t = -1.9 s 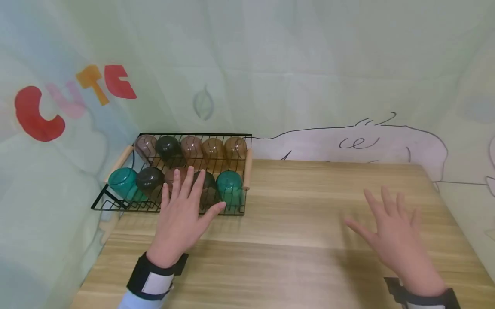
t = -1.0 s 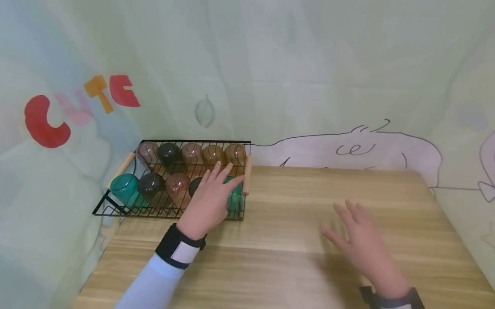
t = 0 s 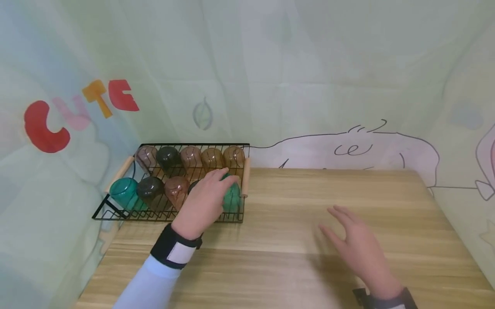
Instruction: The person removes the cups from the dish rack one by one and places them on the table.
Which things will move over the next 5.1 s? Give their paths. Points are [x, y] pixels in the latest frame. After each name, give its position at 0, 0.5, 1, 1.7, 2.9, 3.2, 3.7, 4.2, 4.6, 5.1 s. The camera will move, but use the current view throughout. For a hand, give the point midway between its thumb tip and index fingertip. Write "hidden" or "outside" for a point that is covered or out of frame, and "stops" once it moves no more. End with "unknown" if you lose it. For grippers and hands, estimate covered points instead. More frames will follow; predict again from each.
teal translucent cup: [230, 195] [234, 174] [280, 188] [293, 190] [316, 183] [362, 167] [396, 164] [398, 170] [399, 173] [401, 174]
left hand: [219, 190] [221, 173] [257, 187] [273, 194] [265, 192] [240, 185] [229, 186] [228, 188] stops
right hand: [314, 215] [319, 208] [307, 203] [297, 192] [311, 181] [356, 166] [389, 163] [392, 168] [394, 172] [395, 173]

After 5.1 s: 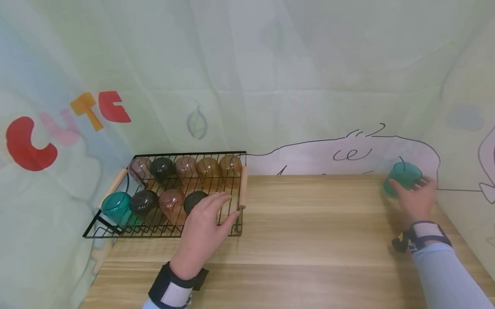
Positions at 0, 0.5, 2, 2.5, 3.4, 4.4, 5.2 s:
dark gray translucent cup: [194, 203] [194, 203] [205, 213] [205, 213] [221, 189] [273, 202] [284, 208]
left hand: [226, 203] [214, 196] [201, 205] [198, 205] [207, 178] [251, 194] [275, 210]
right hand: [396, 177] [404, 175] [290, 228] [292, 224] [303, 209] [286, 205] [281, 200]

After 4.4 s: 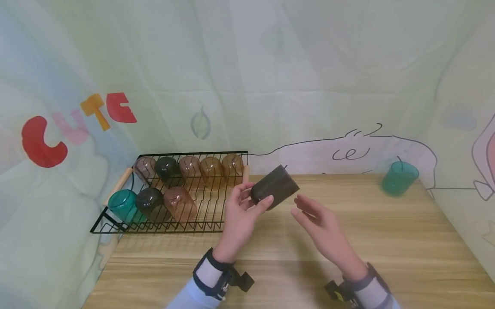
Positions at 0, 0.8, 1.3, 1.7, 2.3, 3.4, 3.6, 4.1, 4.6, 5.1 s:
dark gray translucent cup: [275, 188] [285, 196] [284, 200] [284, 199] [318, 182] [371, 175] [371, 177] stops
left hand: [253, 190] [276, 205] [276, 209] [276, 208] [242, 194] [220, 197] [220, 198] [222, 200] [221, 201] [214, 198]
right hand: [287, 201] [281, 195] [277, 200] [278, 198] [309, 180] [364, 174] [363, 175] [366, 177] stops

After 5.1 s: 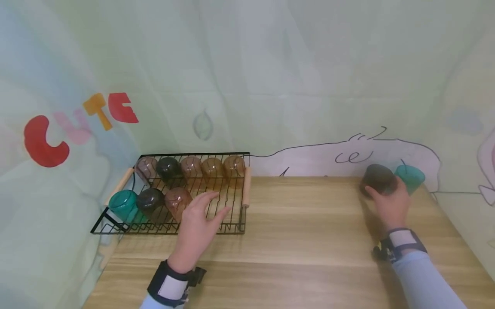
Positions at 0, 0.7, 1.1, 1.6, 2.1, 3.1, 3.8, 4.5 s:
pink translucent cup: [179, 203] [179, 203] [179, 203] [179, 203] [182, 200] [205, 189] [248, 186] [279, 194]
left hand: [216, 200] [195, 191] [192, 190] [190, 193] [186, 194] [195, 184] [229, 185] [260, 192]
right hand: [371, 180] [350, 176] [308, 201] [294, 218] [294, 218] [299, 209] [296, 206] [286, 199]

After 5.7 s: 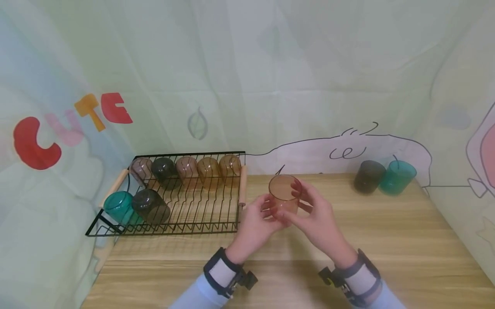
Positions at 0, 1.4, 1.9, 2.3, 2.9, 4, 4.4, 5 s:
pink translucent cup: [284, 196] [333, 170] [339, 174] [341, 176] stops
left hand: [274, 205] [217, 189] [211, 192] [211, 192] [211, 192] [168, 188] [166, 191] [164, 196]
right hand: [277, 194] [323, 169] [331, 170] [333, 173] [334, 175] [317, 184] [291, 203] [286, 208]

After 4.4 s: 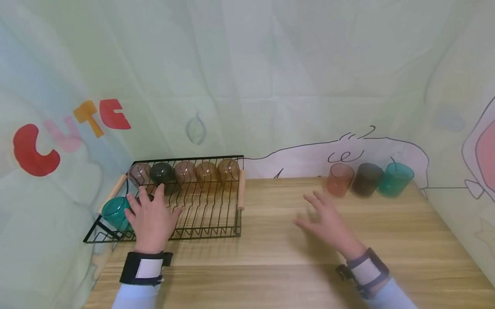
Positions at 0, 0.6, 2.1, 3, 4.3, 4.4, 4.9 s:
dark gray translucent cup: [148, 205] [148, 205] [178, 194] [240, 178] [277, 189] [278, 190] [281, 193]
left hand: [164, 195] [162, 201] [168, 189] [222, 178] [260, 193] [261, 195] [265, 199]
right hand: [290, 206] [285, 211] [293, 201] [285, 196] [276, 193] stops

